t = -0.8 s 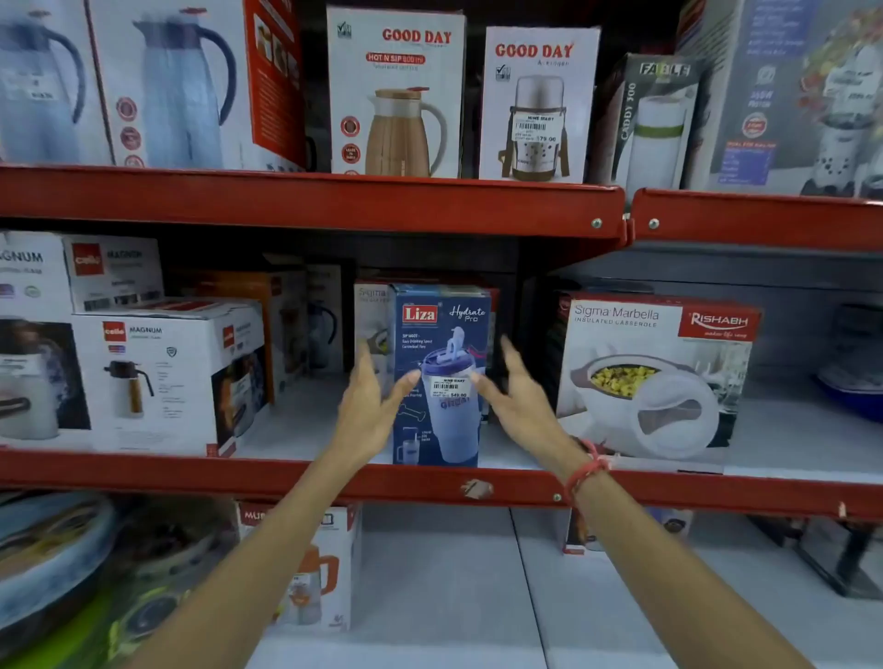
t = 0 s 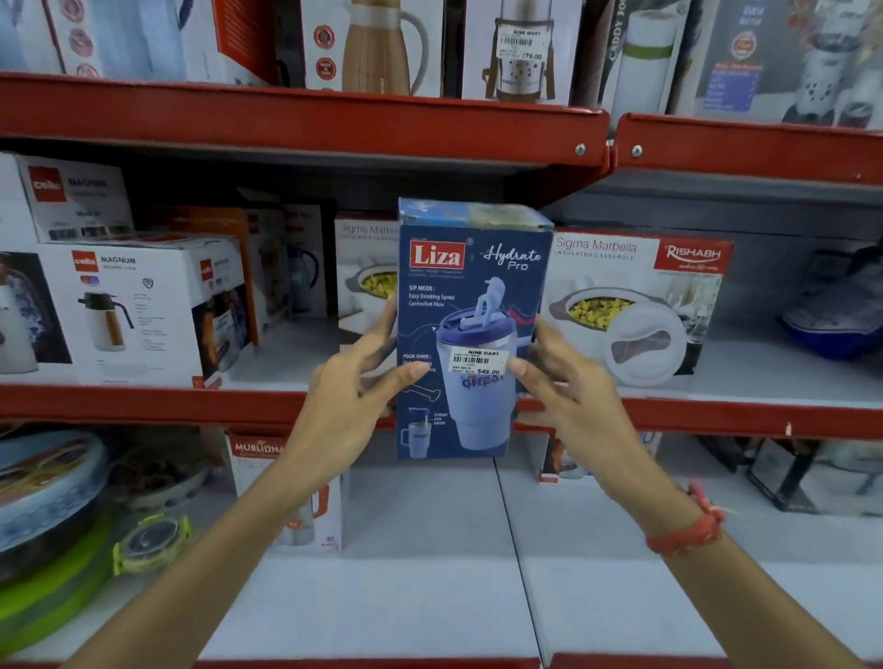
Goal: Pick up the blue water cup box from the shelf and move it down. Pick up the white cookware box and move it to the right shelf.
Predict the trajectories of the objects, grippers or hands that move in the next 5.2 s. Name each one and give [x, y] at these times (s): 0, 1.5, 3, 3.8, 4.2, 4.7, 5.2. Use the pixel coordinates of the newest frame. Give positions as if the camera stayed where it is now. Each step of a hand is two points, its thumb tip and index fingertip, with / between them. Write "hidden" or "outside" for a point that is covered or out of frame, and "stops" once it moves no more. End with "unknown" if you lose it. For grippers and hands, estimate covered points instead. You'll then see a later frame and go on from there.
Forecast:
blue Liza water cup box: [465, 334] [494, 512] stops
white Rishabh casserole box: [632, 312] [632, 312] [545, 307] [421, 292] [412, 313] [400, 306] [400, 306]
left hand: [429, 364]/[407, 290] [452, 554]/[433, 494] [450, 347]/[426, 287] [358, 306]/[337, 266] [350, 330]/[334, 296] [336, 340]/[299, 298] [455, 553]/[432, 498]
right hand: [512, 362]/[517, 305] [556, 537]/[551, 487] [649, 336]/[653, 293] [485, 311]/[502, 287] [473, 327]/[494, 303] [482, 330]/[499, 307] [496, 542]/[538, 491]

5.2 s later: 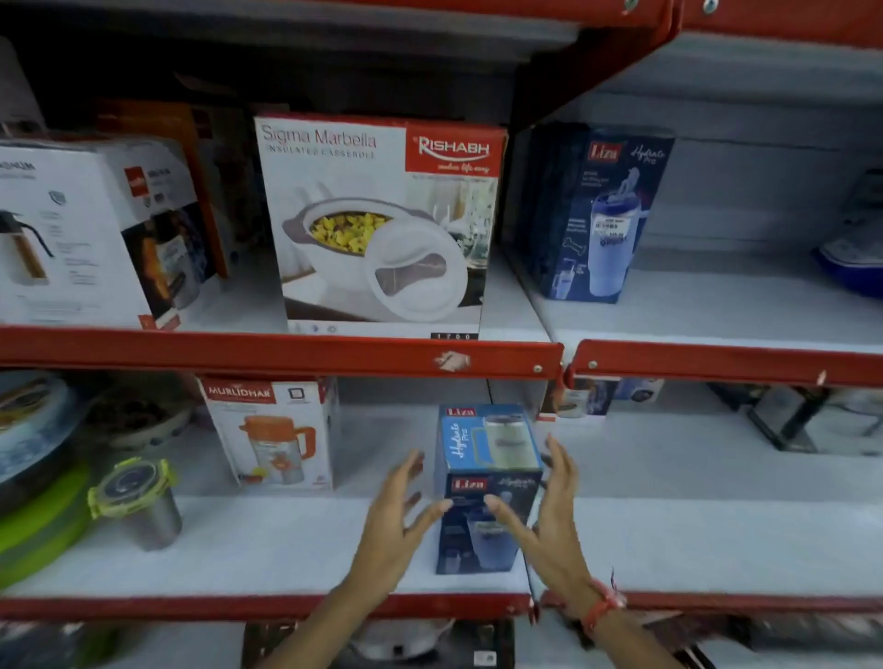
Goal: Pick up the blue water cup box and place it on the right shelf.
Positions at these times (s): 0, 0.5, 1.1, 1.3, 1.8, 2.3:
blue Liza water cup box: [486, 494] [489, 506] [583, 319] [594, 327] [688, 219] [654, 235]
left hand: [447, 505]/[423, 448] [450, 525]/[433, 462] [490, 323]/[500, 250] [508, 323]/[510, 251] [639, 185]/[616, 158] [618, 243]/[600, 199]
right hand: [492, 494]/[539, 440] [514, 518]/[519, 458] [636, 329]/[621, 256] [646, 329]/[633, 254] [742, 206]/[718, 187] [698, 242]/[709, 201]

